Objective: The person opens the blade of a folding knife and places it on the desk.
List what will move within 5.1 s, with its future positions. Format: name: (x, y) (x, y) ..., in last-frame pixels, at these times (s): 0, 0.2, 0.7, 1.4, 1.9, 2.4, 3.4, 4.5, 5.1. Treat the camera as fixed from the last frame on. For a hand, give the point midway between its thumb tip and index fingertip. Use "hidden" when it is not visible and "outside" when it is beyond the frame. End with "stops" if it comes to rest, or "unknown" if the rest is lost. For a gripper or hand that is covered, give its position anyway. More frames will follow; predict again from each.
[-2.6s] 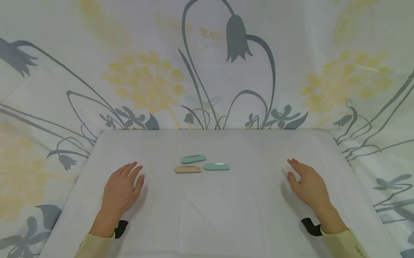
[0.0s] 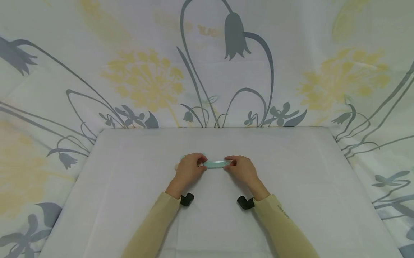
mint green folding knife: (216, 165) (216, 164) (216, 167) (218, 168) (219, 170) (218, 179) (218, 182) (220, 184) (220, 186)
left hand: (208, 164) (209, 164) (209, 167) (210, 167) (211, 169) (211, 177) (215, 180) stops
right hand: (226, 163) (226, 164) (227, 167) (229, 167) (230, 171) (227, 177) (220, 178) (225, 171) (221, 173)

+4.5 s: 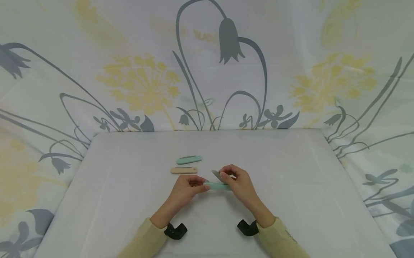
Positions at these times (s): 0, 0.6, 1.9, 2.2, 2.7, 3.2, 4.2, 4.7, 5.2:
mint green folding knife: (217, 186) (217, 188) (213, 188) (212, 186) (213, 184) (213, 185) (209, 185) stops
left hand: (211, 184) (212, 184) (205, 181) (203, 179) (203, 183) (204, 191) (200, 187) stops
right hand: (221, 172) (217, 175) (229, 171) (233, 169) (238, 166) (240, 166) (240, 175) (238, 183) (237, 184)

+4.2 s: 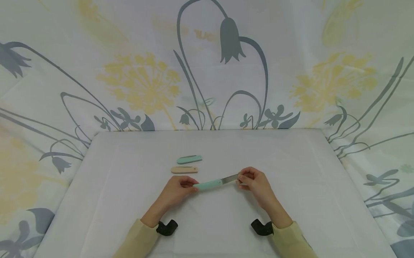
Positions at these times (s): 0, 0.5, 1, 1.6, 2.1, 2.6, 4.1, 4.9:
peach folding knife: (184, 170) (184, 170) (184, 170) (184, 170) (184, 170) (184, 170) (190, 171) (204, 178)
left hand: (200, 186) (198, 185) (198, 184) (195, 182) (181, 172) (174, 167) (182, 169) (198, 176)
right hand: (240, 175) (239, 183) (237, 184) (239, 181) (229, 172) (215, 168) (205, 167) (216, 176)

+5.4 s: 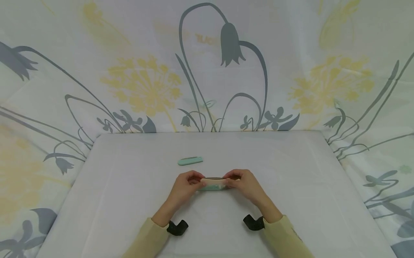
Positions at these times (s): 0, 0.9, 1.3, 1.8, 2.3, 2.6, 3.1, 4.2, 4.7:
left hand: (207, 180) (212, 185) (213, 185) (213, 185) (213, 184) (214, 185) (214, 184) (205, 178) (204, 178)
right hand: (225, 180) (216, 183) (217, 181) (220, 174) (219, 172) (215, 172) (218, 170) (236, 163) (240, 163)

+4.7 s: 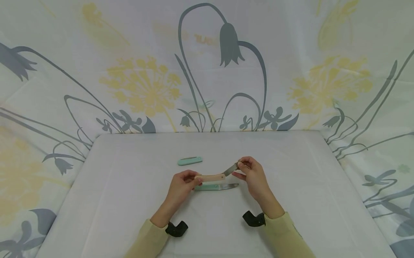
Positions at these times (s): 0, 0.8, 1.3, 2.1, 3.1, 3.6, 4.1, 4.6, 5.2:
left hand: (204, 178) (205, 181) (199, 175) (196, 175) (195, 179) (191, 172) (179, 161) stops
right hand: (239, 162) (243, 161) (240, 167) (237, 174) (237, 178) (236, 171) (227, 158) (210, 159) (206, 161)

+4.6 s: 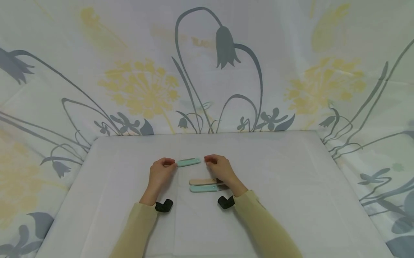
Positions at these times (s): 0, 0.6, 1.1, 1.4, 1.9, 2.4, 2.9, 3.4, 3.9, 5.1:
mint green folding knife: (188, 163) (189, 163) (192, 162) (194, 162) (197, 163) (199, 166) (201, 169) (202, 174) (204, 175) (208, 175)
left hand: (177, 162) (180, 162) (182, 162) (184, 163) (189, 163) (192, 165) (195, 169) (199, 174) (201, 175) (203, 175)
right hand: (208, 160) (204, 162) (207, 161) (209, 159) (210, 162) (212, 165) (210, 165) (204, 170) (206, 171) (212, 164)

